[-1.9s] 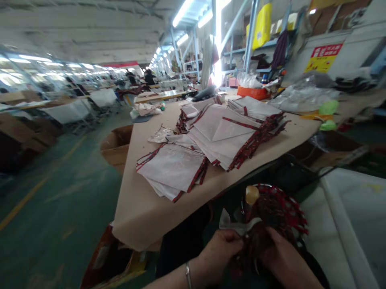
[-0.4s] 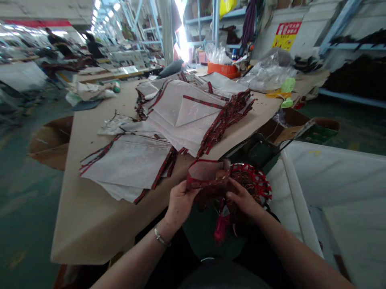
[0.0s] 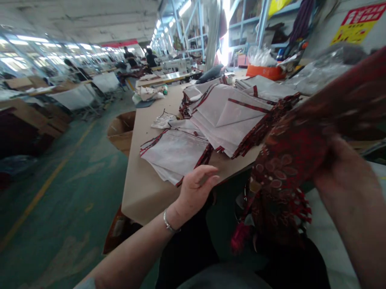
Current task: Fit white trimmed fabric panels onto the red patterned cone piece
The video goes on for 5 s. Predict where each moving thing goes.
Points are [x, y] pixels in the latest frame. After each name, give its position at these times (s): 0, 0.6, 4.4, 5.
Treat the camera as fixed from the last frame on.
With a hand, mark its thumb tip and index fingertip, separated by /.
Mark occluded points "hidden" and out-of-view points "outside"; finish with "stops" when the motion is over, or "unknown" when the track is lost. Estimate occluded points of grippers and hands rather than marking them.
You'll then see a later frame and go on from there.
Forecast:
red patterned fabric piece with white lining: [176, 154] [174, 151] [274, 212] [256, 228]
left hand: [216, 177]/[218, 171] [189, 171]/[191, 174] [191, 163]/[191, 167] [192, 165]/[190, 169]

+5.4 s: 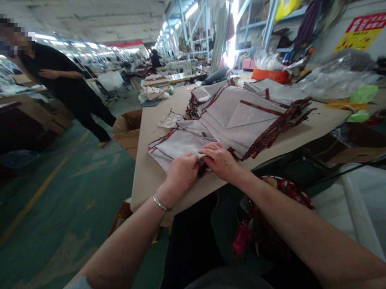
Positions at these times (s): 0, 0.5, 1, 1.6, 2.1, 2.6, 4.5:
white red-trimmed panel with patterned reverse: [180, 146] [179, 151] [186, 159] [180, 159] [178, 158] [180, 154] [262, 196]
left hand: [196, 163]/[198, 166] [187, 175]/[188, 173] [193, 191]/[196, 188] [181, 183]/[186, 185] [179, 182]/[185, 183] [176, 185]/[185, 182] [253, 186]/[253, 189]
right hand: [204, 159]/[197, 157] [197, 169]/[197, 172] [196, 184]/[200, 189] [196, 181]/[193, 188] [185, 185]/[184, 184] [186, 180]/[187, 182] [267, 177]/[260, 181]

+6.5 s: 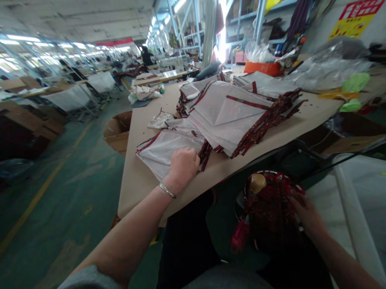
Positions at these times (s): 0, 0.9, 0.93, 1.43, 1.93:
white fabric panel with red trim: [169, 151] [162, 165] [162, 166] [163, 168] [165, 169]
left hand: [196, 155]/[195, 159] [165, 199]/[159, 184] [165, 200]/[159, 185] [166, 200]/[165, 192] [159, 201]/[167, 196]

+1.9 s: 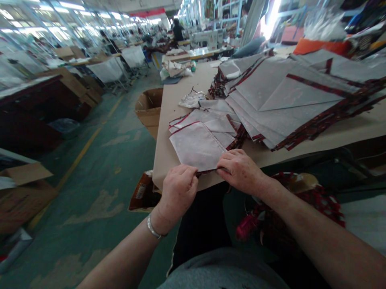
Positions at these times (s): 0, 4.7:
left hand: [193, 176]/[199, 173] [218, 121]/[219, 126]
right hand: [216, 171]/[218, 170] [300, 214]/[289, 210]

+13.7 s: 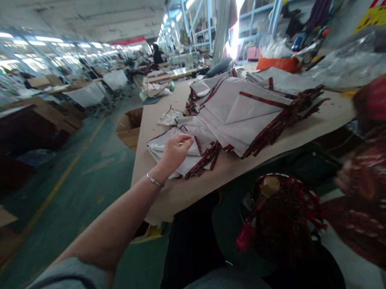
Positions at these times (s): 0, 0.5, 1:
red patterned fabric piece with white lining: [268, 205] [282, 220] [278, 246]
left hand: [194, 141]/[194, 141] [195, 138]/[194, 139] [178, 150]/[183, 150]

